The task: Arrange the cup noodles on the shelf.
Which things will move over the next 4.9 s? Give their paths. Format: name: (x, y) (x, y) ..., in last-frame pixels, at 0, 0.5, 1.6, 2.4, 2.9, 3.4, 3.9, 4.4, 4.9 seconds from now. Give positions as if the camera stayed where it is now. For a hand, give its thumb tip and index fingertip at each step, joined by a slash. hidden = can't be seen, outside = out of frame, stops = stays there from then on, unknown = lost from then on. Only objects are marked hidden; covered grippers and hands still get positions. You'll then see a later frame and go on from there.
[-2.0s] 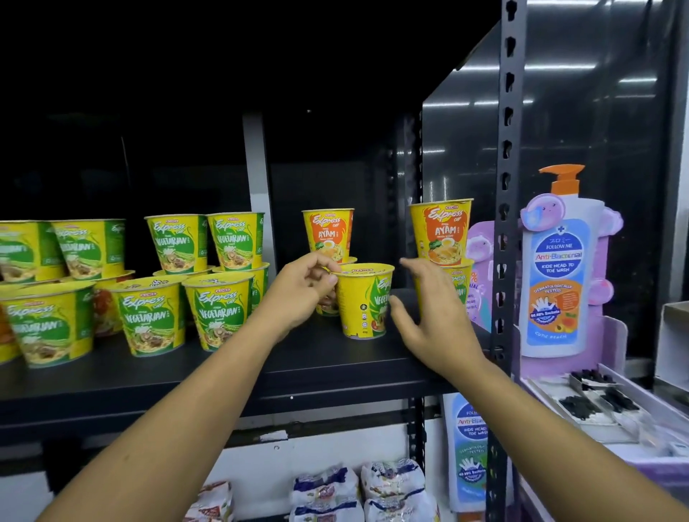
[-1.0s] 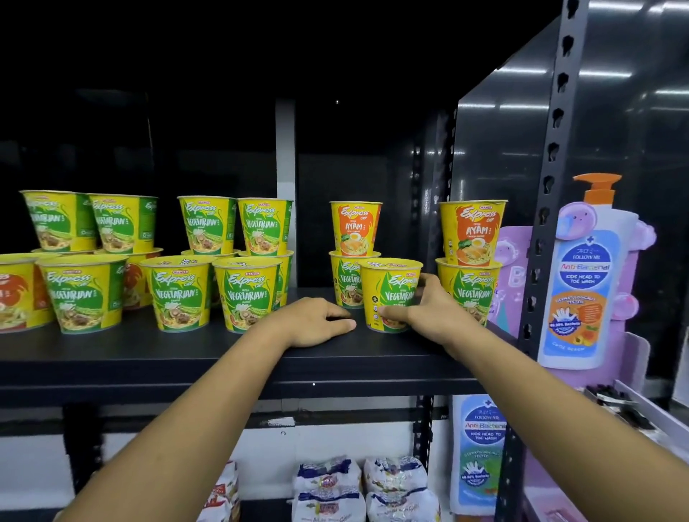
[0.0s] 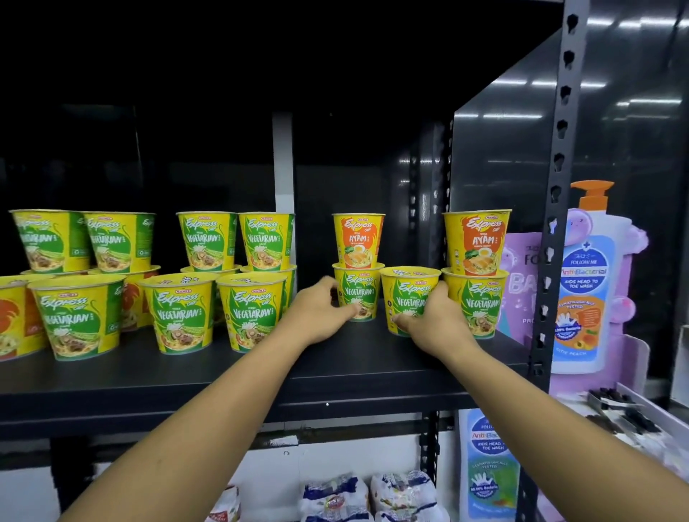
green vegetarian noodle cup: (409, 300) (407, 298) (404, 290) (405, 289) (411, 281) stops
green vegetarian noodle cup: (477, 302) (477, 302) (477, 302) (477, 302) (477, 302) (477, 302) (477, 302) (473, 300) (439, 312)
orange ayam noodle cup: (476, 242) (476, 242) (476, 242) (476, 242) (476, 242) (476, 242) (476, 242) (476, 242) (442, 245)
left hand: (361, 305)/(343, 286) (369, 292)/(327, 263) (365, 291)/(334, 268) (369, 294)/(340, 273) (374, 317)/(348, 311) (422, 349)/(421, 342) (419, 349)/(418, 337) (415, 349)/(416, 340) (403, 299)/(397, 286)
right hand: (394, 316)/(430, 293) (396, 317)/(428, 292) (398, 306)/(436, 275) (404, 303)/(443, 269) (395, 330)/(409, 306) (431, 346)/(426, 344) (444, 327)/(481, 285) (448, 304)/(508, 272) (423, 319)/(454, 283)

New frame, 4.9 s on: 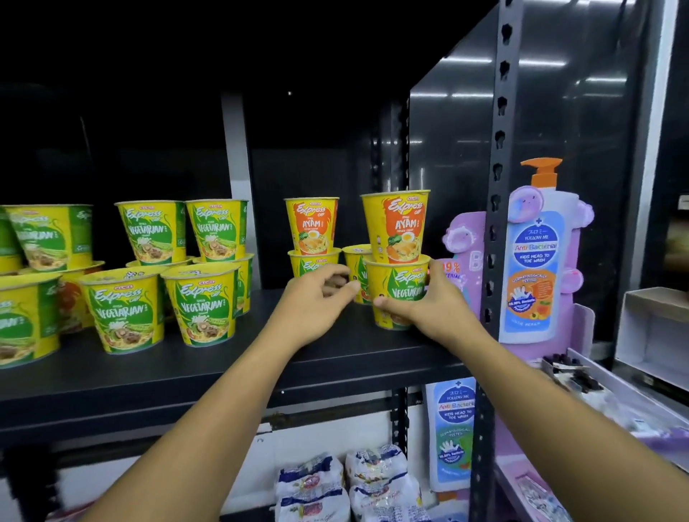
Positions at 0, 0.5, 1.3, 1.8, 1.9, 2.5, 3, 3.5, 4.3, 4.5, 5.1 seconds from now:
green vegetarian noodle cup: (396, 293) (393, 294) (393, 290) (386, 289) stops
orange ayam noodle cup: (395, 226) (388, 226) (315, 297) (312, 294) (315, 295) (317, 293) stops
left hand: (356, 282)/(353, 269) (409, 237)/(367, 215) (331, 317)/(307, 283) (331, 313)/(304, 283) (330, 312)/(305, 284) (330, 307)/(309, 281) (302, 256)/(268, 240) (314, 240)/(289, 240) (311, 238)/(304, 246) (302, 230)/(279, 236) (336, 309)/(310, 271)
right hand: (377, 301)/(408, 264) (377, 305)/(400, 267) (378, 303)/(404, 264) (383, 317)/(399, 272) (381, 318)/(396, 274) (378, 315)/(399, 273) (404, 248)/(418, 226) (351, 250)/(368, 231) (354, 242)/(376, 240) (369, 220)/(395, 221) (371, 297)/(399, 254)

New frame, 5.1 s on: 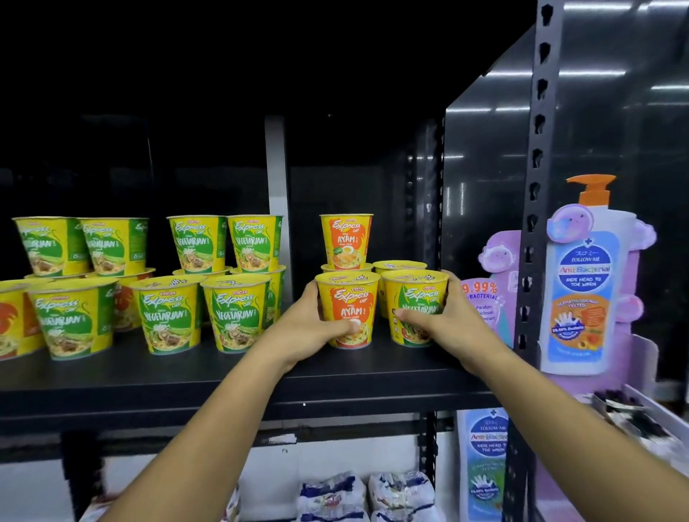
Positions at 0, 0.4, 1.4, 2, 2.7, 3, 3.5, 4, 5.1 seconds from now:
left hand: (362, 325)/(338, 286) (362, 323)/(339, 283) (249, 359)/(254, 356) (354, 318)/(311, 283) (352, 319)/(333, 292) (327, 338)/(318, 314) (204, 365)/(209, 356) (143, 326)/(130, 306) (144, 258)/(116, 223)
right hand: (397, 315)/(429, 272) (394, 318)/(436, 273) (283, 363)/(282, 351) (407, 326)/(425, 314) (408, 325)/(440, 300) (379, 356)/(385, 347) (249, 359)/(273, 370) (204, 333)/(260, 304) (223, 253)/(270, 233)

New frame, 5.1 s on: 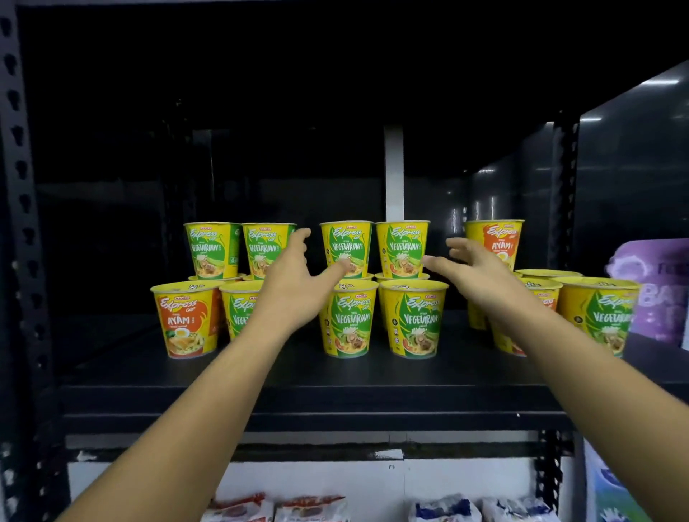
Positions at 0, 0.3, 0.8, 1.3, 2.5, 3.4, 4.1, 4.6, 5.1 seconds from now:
green vegetarian noodle cup: (242, 307) (242, 307) (242, 307) (242, 307) (242, 307) (242, 307) (242, 307) (256, 317) (261, 316)
left hand: (350, 260)/(307, 227) (359, 259)/(331, 251) (363, 271)/(345, 270) (362, 255)/(333, 252) (356, 322)/(323, 290) (327, 372)/(317, 359) (188, 371)/(190, 368) (184, 322)/(156, 285) (189, 337)/(176, 299)
right hand: (422, 256)/(446, 238) (390, 268)/(417, 265) (390, 281)/(402, 278) (397, 258)/(412, 269) (414, 320)/(454, 284) (380, 379)/(362, 364) (246, 365)/(261, 376) (216, 314)/(269, 293) (225, 329)/(268, 293)

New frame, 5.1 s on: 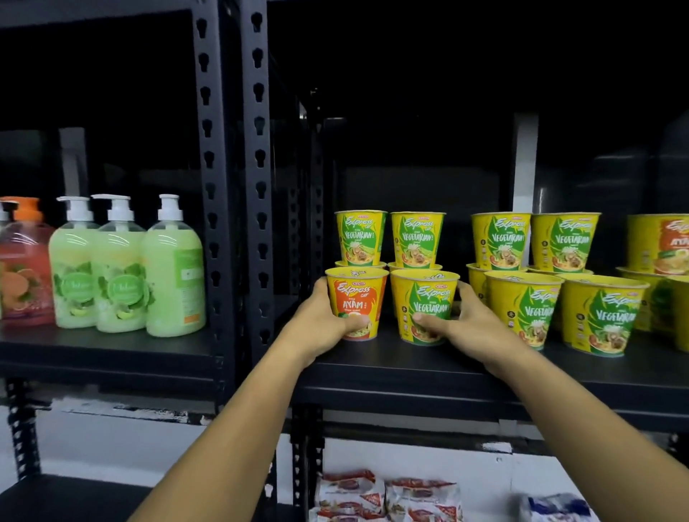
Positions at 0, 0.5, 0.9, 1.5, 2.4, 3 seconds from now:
left hand: (370, 322)/(345, 285) (368, 322)/(345, 286) (371, 317)/(343, 283) (361, 280)/(330, 249) (370, 263)/(360, 269) (370, 261)/(360, 268)
right hand: (411, 316)/(435, 283) (410, 316)/(431, 287) (412, 316)/(436, 285) (436, 267)/(453, 243) (398, 270)/(437, 244) (399, 264)/(443, 248)

